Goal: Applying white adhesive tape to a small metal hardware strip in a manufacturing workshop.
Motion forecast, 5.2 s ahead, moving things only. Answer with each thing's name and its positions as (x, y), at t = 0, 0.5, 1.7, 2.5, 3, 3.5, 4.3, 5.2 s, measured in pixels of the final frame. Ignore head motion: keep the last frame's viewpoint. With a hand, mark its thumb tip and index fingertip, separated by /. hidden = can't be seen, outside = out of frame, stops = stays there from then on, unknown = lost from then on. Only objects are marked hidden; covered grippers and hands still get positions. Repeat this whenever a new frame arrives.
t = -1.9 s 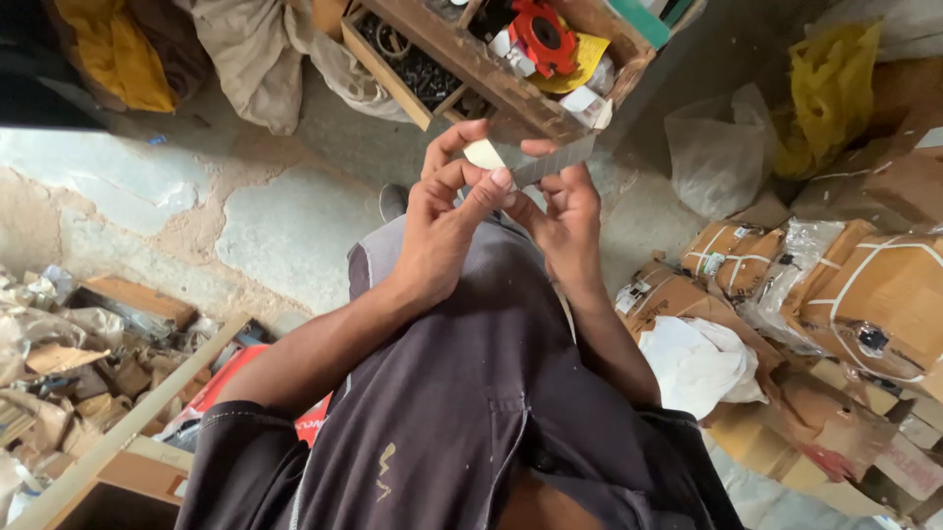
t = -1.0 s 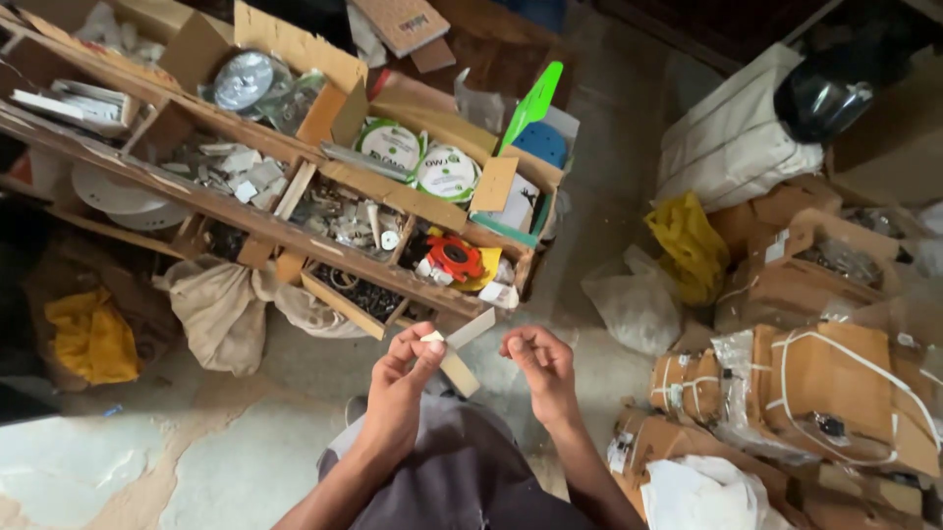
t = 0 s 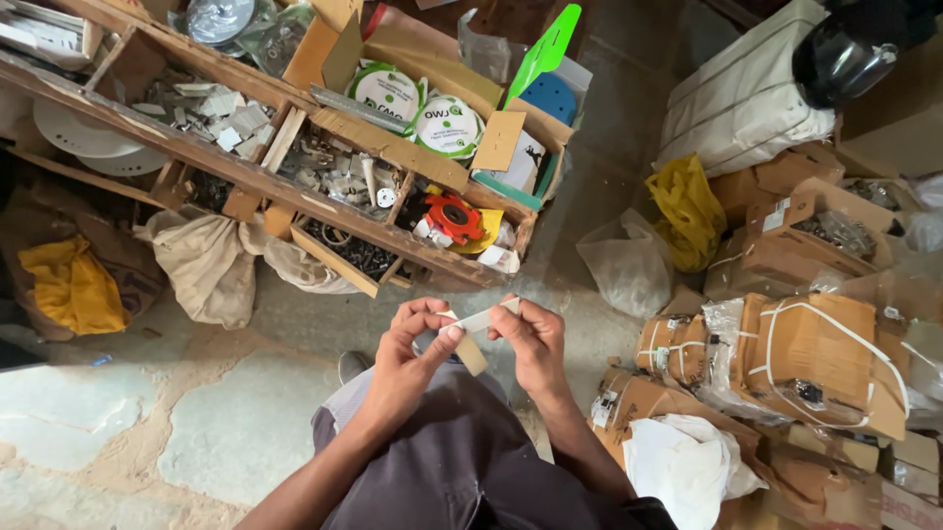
roll of white masking tape: (463, 344) (443, 308) (450, 312) (436, 321) (441, 321) (440, 324) (450, 335) (439, 349)
thin grey metal strip: (482, 318) (483, 317) (484, 313) (459, 321) (460, 327) (468, 333) (477, 346) (484, 386)
left hand: (456, 334)/(456, 335) (456, 333)/(446, 309) (435, 340)/(448, 312) (425, 337)/(442, 316) (455, 350)/(433, 308) (471, 354)/(453, 329) (461, 363)/(447, 333) (457, 396)/(459, 351)
right hand: (498, 312)/(493, 328) (500, 309)/(490, 316) (501, 315)/(491, 324) (466, 331)/(467, 306) (463, 332)/(459, 322) (469, 330)/(473, 328) (488, 343)/(488, 343) (489, 383)/(486, 381)

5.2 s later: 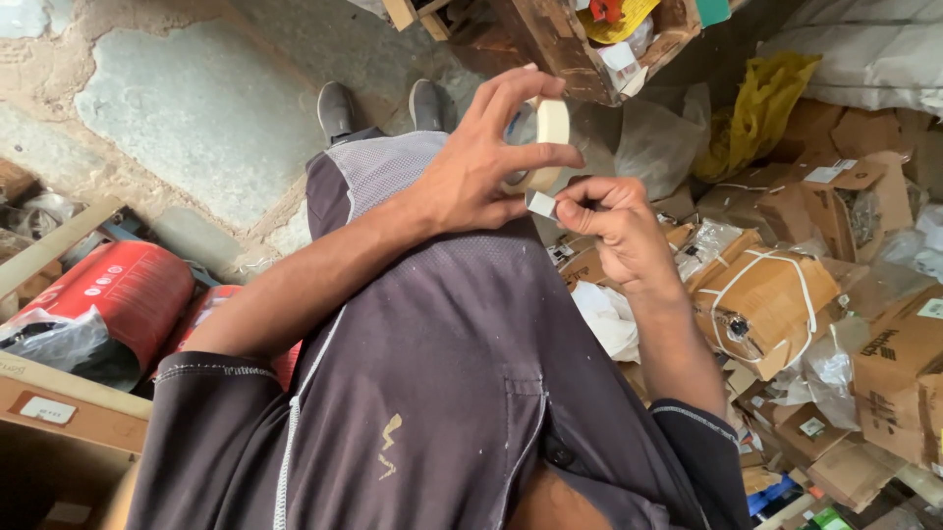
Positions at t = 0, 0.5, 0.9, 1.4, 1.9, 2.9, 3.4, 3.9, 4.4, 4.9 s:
roll of white masking tape: (541, 144) (546, 142) (545, 139) (549, 127) (512, 125) (501, 130) (495, 173) (491, 156) (498, 151) (501, 154)
thin grey metal strip: (553, 209) (549, 199) (546, 202) (544, 205) (559, 169) (558, 168) (569, 162) (560, 175) (565, 174) (541, 177)
left hand: (528, 208)/(572, 161) (515, 196)/(561, 173) (520, 192)/(551, 188) (527, 191)/(547, 184) (536, 172)/(529, 150) (532, 171)/(531, 130) (540, 173)/(537, 140) (536, 177)/(533, 146) (532, 180)/(533, 138) (529, 170)/(534, 127)
right hand: (561, 208)/(556, 205) (558, 208)/(547, 204) (553, 210)/(548, 209) (553, 212)/(537, 203) (545, 180)/(560, 156) (551, 165)/(570, 175) (572, 157)/(584, 171) (554, 173)/(573, 184) (555, 169)/(575, 180) (545, 180)/(551, 183)

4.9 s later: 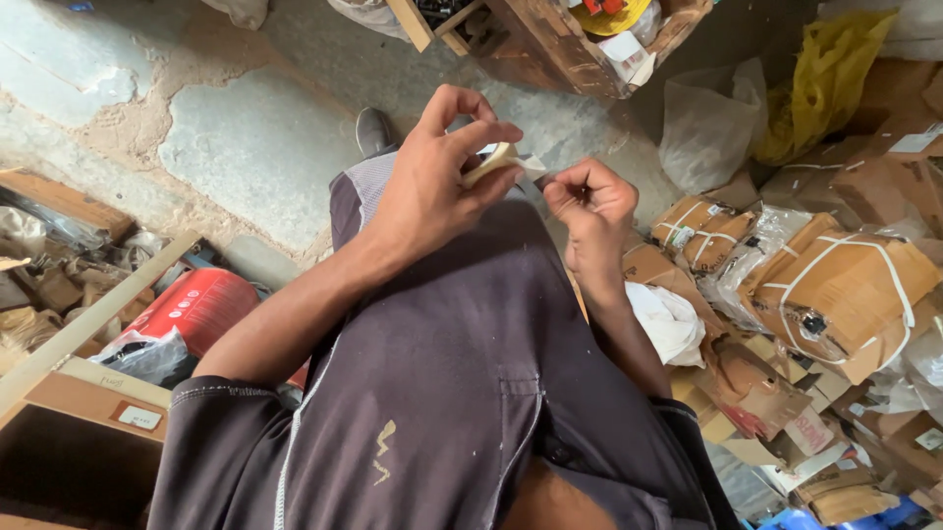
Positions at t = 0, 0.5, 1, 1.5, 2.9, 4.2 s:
roll of white masking tape: (486, 162) (489, 169) (480, 174) (478, 164) (504, 146) (490, 103)
thin grey metal strip: (542, 180) (544, 179) (538, 185) (524, 186) (538, 204) (468, 37)
left hand: (516, 175)/(515, 133) (519, 184)/(519, 153) (509, 185)/(508, 158) (504, 187)/(506, 162) (510, 204)/(522, 184) (448, 85)/(452, 96)
right hand: (546, 182)/(553, 185) (549, 180)/(557, 185) (540, 186)/(551, 190) (531, 200)/(540, 205) (543, 203)/(538, 196) (491, 138)/(524, 78)

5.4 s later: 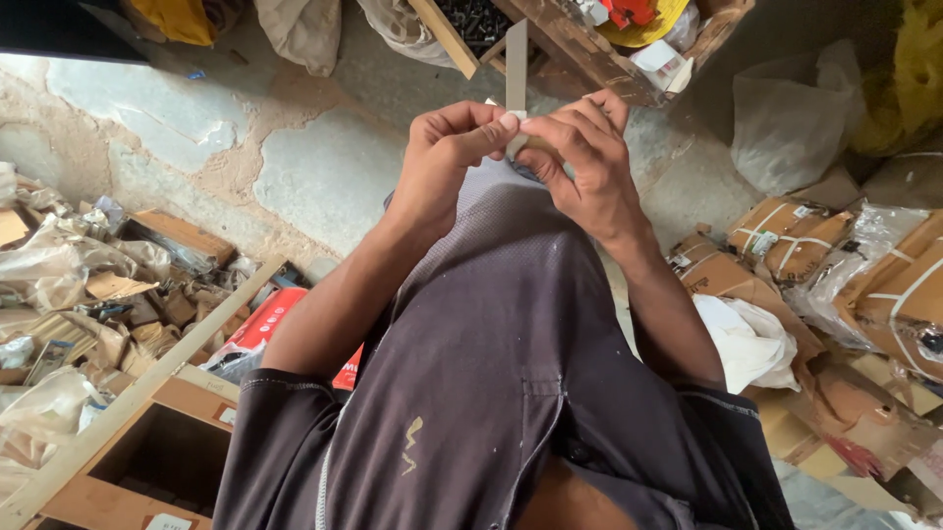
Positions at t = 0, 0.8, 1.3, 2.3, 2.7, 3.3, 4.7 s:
roll of white masking tape: (539, 147) (524, 121) (522, 117) (513, 113) (551, 97) (544, 98) (529, 130)
thin grey metal strip: (516, 71) (516, 78) (507, 80) (495, 81) (508, 68) (488, 51) (557, 90)
left hand: (508, 123)/(514, 127) (517, 128)/(492, 97) (504, 137)/(473, 93) (503, 132)/(453, 109) (525, 144)/(489, 129) (495, 141)/(487, 110) (506, 143)/(489, 124)
right hand: (514, 158)/(525, 123) (529, 145)/(527, 138) (529, 143)/(506, 143) (511, 159)/(530, 124) (518, 147)/(559, 117) (513, 153)/(530, 112) (528, 146)/(527, 109)

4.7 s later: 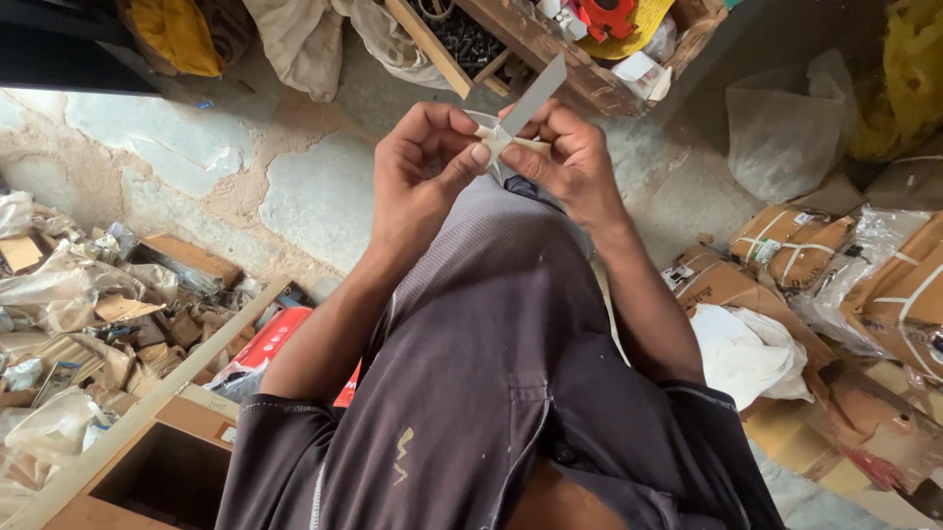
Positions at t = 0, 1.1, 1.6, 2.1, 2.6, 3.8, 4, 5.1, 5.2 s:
roll of white masking tape: (510, 138) (500, 141) (507, 146) (514, 157) (519, 175) (539, 153) (540, 153) (530, 170) (542, 175)
thin grey metal strip: (532, 99) (548, 130) (534, 122) (523, 121) (518, 122) (577, 125) (574, 122) (557, 164) (559, 165)
left hand: (486, 150)/(469, 133) (497, 160)/(505, 147) (500, 171)/(505, 155) (492, 164)/(497, 164) (486, 158)/(487, 153) (533, 169)/(540, 153) (532, 165)/(536, 150) (522, 189)/(507, 158) (524, 190)/(507, 162)
right hand: (508, 153)/(507, 119) (509, 164)/(511, 132) (500, 170)/(508, 136) (489, 170)/(512, 150) (506, 184)/(534, 135) (553, 166)/(560, 136) (552, 162)/(558, 142) (531, 199)/(536, 159) (532, 201)/(533, 167)

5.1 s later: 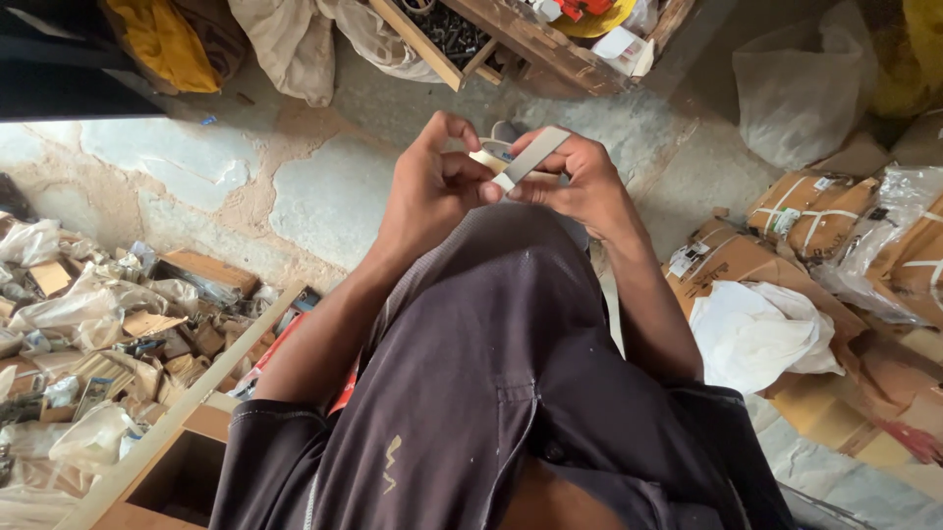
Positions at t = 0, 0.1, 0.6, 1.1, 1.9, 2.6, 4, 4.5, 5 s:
roll of white masking tape: (508, 163) (522, 167) (515, 152) (517, 141) (528, 150) (528, 144) (533, 145) (521, 140) (512, 131)
thin grey metal strip: (532, 156) (534, 157) (533, 140) (557, 135) (552, 105) (574, 136) (557, 104) (570, 138) (557, 119)
left hand: (499, 185)/(482, 155) (500, 185)/(481, 158) (507, 179)/(506, 145) (512, 172)/(509, 158) (504, 150)/(504, 145) (519, 168)/(532, 159) (511, 143)/(519, 142) (513, 155)/(520, 154) (507, 156)/(503, 125)
right hand: (511, 193)/(515, 151) (513, 195)/(513, 160) (512, 179)/(513, 135) (519, 175)/(521, 142) (533, 161)/(532, 141) (540, 173)/(537, 135) (534, 165)/(557, 100) (532, 170)/(538, 125) (515, 175)/(521, 123)

